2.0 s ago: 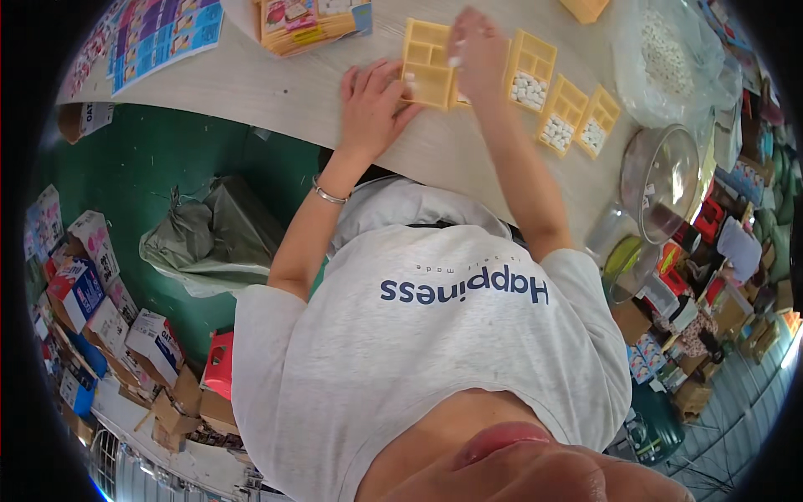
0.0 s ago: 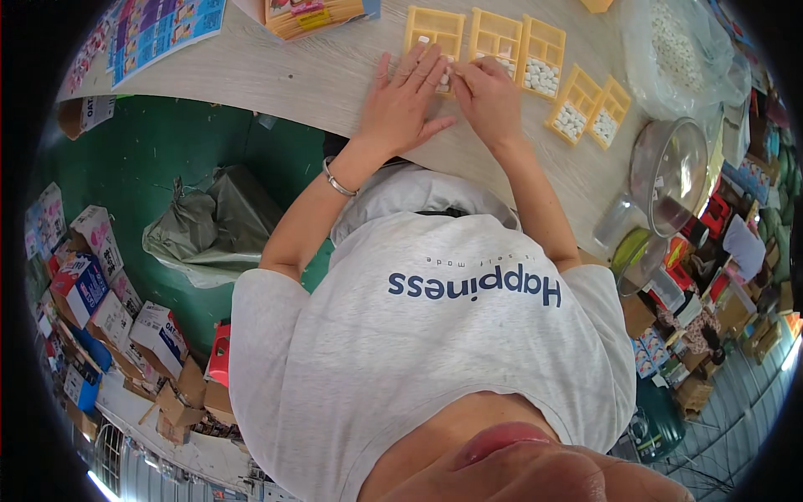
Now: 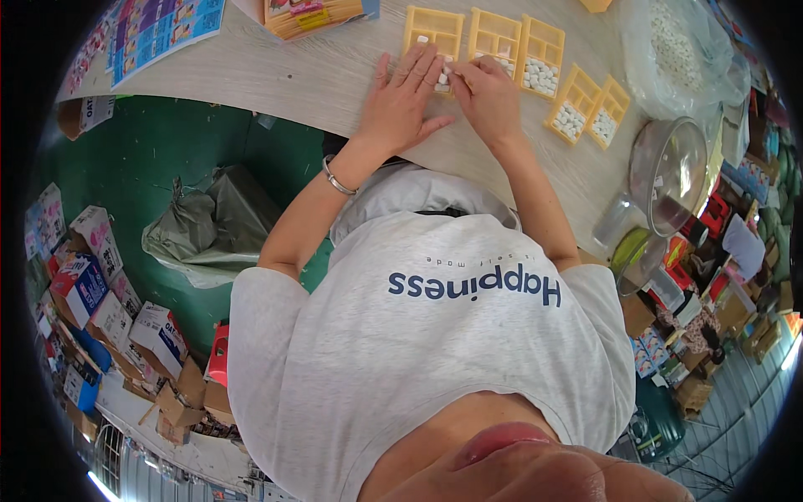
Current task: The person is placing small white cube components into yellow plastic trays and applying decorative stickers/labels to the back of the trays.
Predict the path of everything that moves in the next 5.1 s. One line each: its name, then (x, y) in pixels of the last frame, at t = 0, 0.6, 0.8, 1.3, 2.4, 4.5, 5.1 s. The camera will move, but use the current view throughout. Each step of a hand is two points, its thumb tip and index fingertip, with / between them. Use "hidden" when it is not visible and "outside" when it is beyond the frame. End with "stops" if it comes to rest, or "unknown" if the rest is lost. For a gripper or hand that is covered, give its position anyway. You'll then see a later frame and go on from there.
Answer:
yellow plastic tray: (494, 45) (494, 45) (494, 45) (494, 45) (494, 45) (512, 58) (508, 55)
small white cube: (423, 39) (423, 39) (423, 39) (423, 39) hidden (560, 109) hidden
left hand: (452, 120)/(441, 59) (451, 129)/(444, 65) (453, 130)/(446, 67) (418, 101)/(381, 46) (427, 106)/(441, 81) (491, 118)/(508, 74) (486, 105)/(499, 56)
right hand: (455, 75)/(453, 64) (465, 81)/(461, 71) (463, 78)/(462, 69) (449, 31)/(448, 33) (428, 53)/(424, 51) (552, 100)/(552, 86) (503, 80)/(511, 74)

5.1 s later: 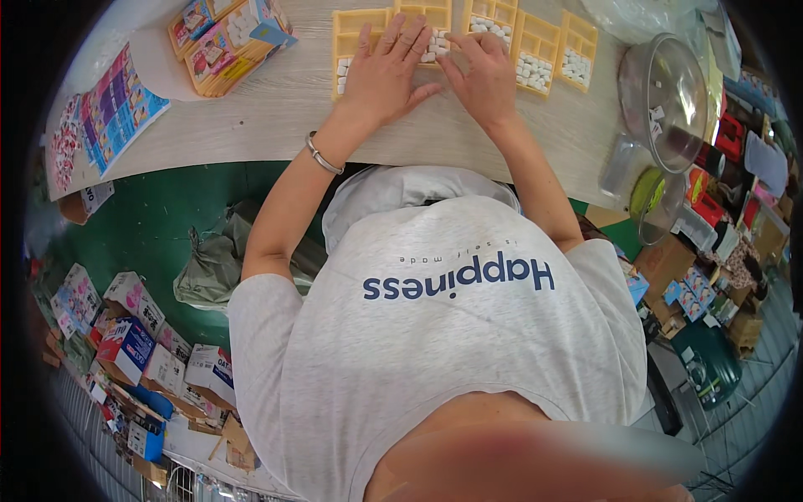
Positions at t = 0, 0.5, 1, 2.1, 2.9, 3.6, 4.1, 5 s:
yellow plastic tray: (359, 50) (359, 50) (361, 48) (367, 6) stops
left hand: (438, 83)/(433, 29) (449, 91)/(445, 32) (386, 88)/(368, 27) (441, 61)/outside (377, 46)/(340, 7) (407, 54)/(383, 10) (439, 48)/(435, 8) (470, 29)/outside
right hand: (444, 53)/(451, 43) (453, 44)/(458, 38) (433, 1)/outside outside outside (436, 30)/(450, 32) outside outside

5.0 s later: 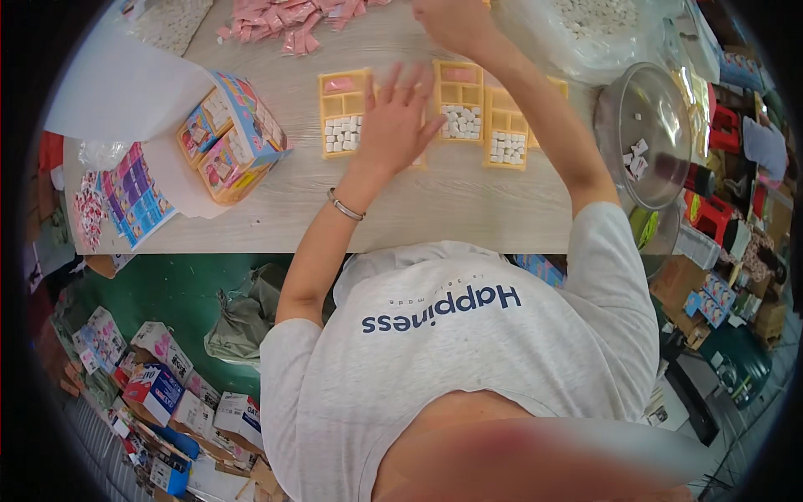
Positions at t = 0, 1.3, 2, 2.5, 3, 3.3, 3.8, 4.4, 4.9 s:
pink candy packet: hidden (550, 86) (559, 100) stops
small bunch of green plastic sticks: hidden hidden hidden (664, 236) (563, 162) (538, 131) (563, 97) (552, 118) (571, 135)
left hand: (441, 118)/(430, 73) (520, 134)/(515, 88) (548, 148)/(559, 104) (562, 184)/(571, 159) (561, 170)/(562, 159) (527, 134)/(525, 133) (515, 86)/(504, 84) (554, 98)/(543, 98) (558, 96)/(557, 86)
right hand: (429, 14)/(432, 12) (558, 93)/(551, 89) (642, 222)/(648, 225) (666, 240)/(665, 241) (563, 172)/(552, 175) (541, 135)/(531, 142) (564, 105)/(556, 101) (558, 125)/(551, 120) (573, 140)/(564, 132)

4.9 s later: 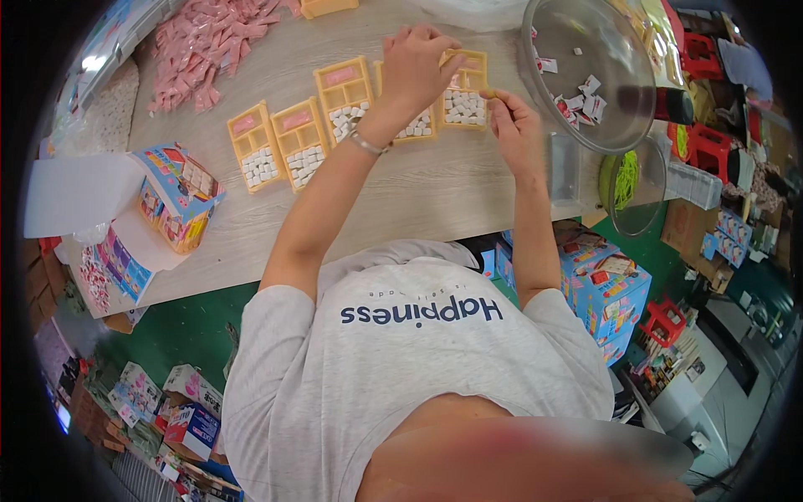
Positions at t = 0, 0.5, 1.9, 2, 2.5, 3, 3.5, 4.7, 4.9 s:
small bunch of green plastic sticks: (489, 95) (381, 107) (286, 110) hidden hidden hidden hidden hidden hidden
strawberry-print sachet: hidden hidden hidden hidden hidden hidden (499, 150) (463, 67) (467, 61)
left hand: (458, 59)/(456, 49) (368, 104)/(368, 104) (290, 160)/(251, 141) (293, 163)/(253, 146) (286, 153)/(259, 127) (288, 142)/(266, 112) (494, 123)/(504, 134) (428, 100)/(415, 59) (449, 94)/(433, 47)
right hand: (492, 100)/(481, 95) (381, 105)/(374, 110) (279, 117)/(282, 107) (260, 129)/(264, 117) (284, 126)/(285, 119) (586, 85)/(596, 78) (507, 154)/(503, 145) (476, 68)/(472, 61) (480, 53)/(481, 48)

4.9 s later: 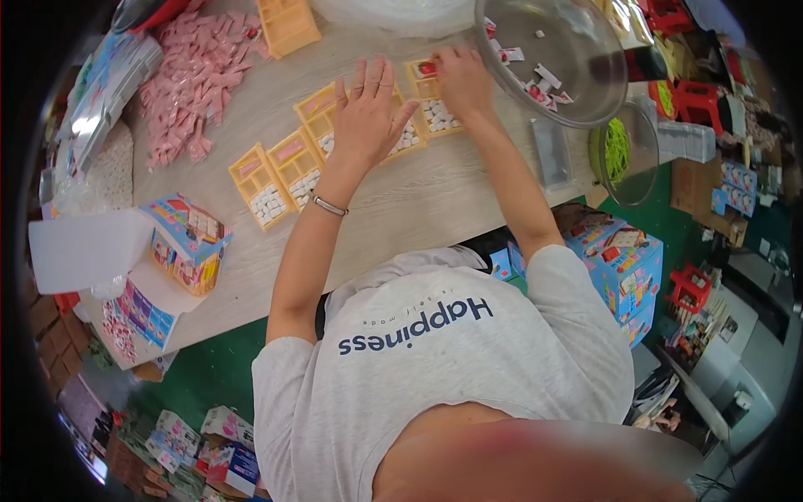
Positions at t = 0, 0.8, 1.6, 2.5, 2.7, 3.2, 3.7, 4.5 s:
strawberry-print sachet: hidden (443, 64) (317, 102) stops
strawberry-print sachet: hidden (494, 38) (483, 7) (287, 156) stops
strawberry-print sachet: hidden hidden hidden hidden hidden (519, 16) (270, 227) (245, 187)
left hand: (416, 105)/(391, 64) (476, 63)/(465, 56) (306, 106)/(304, 102) (292, 167)/(284, 152) (298, 167)/(286, 149) (280, 188)/(254, 170) (276, 216)/(286, 214) (261, 198)/(240, 184)
right hand: (438, 58)/(439, 53) (505, 48)/(509, 42) (498, 14)/(489, 3) (328, 85)/(319, 70) (517, 13)/(523, 9) (526, 14)/(526, 14) (302, 211)/(285, 214) (274, 168)/(260, 172)

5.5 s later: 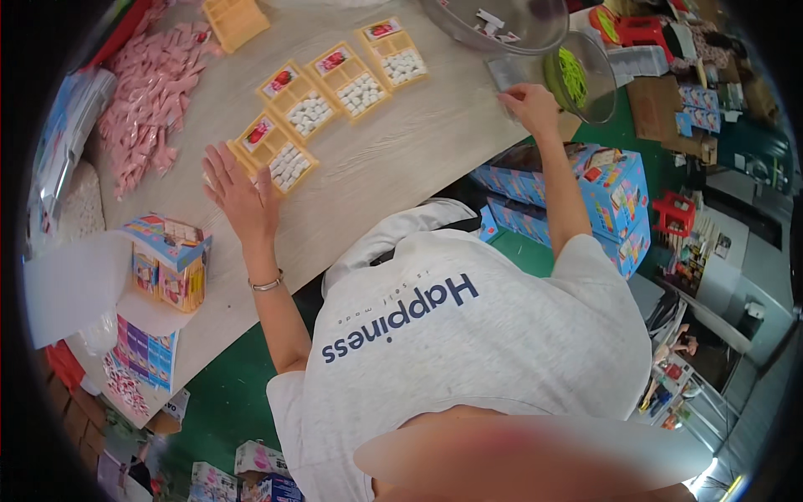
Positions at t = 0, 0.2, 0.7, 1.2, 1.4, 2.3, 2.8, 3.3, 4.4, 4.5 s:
yellow plastic tray: (393, 53) (393, 53) (393, 53) (393, 53) (393, 53) (381, 48) (417, 60) stops
strawberry-print sachet: (381, 29) (381, 29) (381, 29) (381, 29) (381, 29) (368, 38) (398, 45) stops
clear plastic lid: (512, 80) (510, 86) (507, 84) (461, 93) (404, 55) (384, 51) (416, 60) stops
clear plastic lid: hidden hidden hidden hidden hidden (506, 83) (511, 83) (360, 73) stops
left hand: (269, 163)/(229, 142) (291, 159)/(256, 132) (347, 146)/(320, 115) (437, 113)/(433, 97) (409, 69)/(400, 67) (434, 59)/(414, 21) (452, 77)/(438, 39) (374, 93)/(352, 86) (332, 95)/(292, 70) (337, 95)/(295, 69)
right hand: (509, 95)/(511, 89) (504, 93)/(503, 95) (502, 90)/(500, 93) (489, 102)/(479, 109) (434, 62)/(427, 71) (511, 92)/(513, 86) (518, 100)/(518, 99) (390, 75)/(391, 77) (513, 93)/(511, 96) (510, 93)/(509, 96)

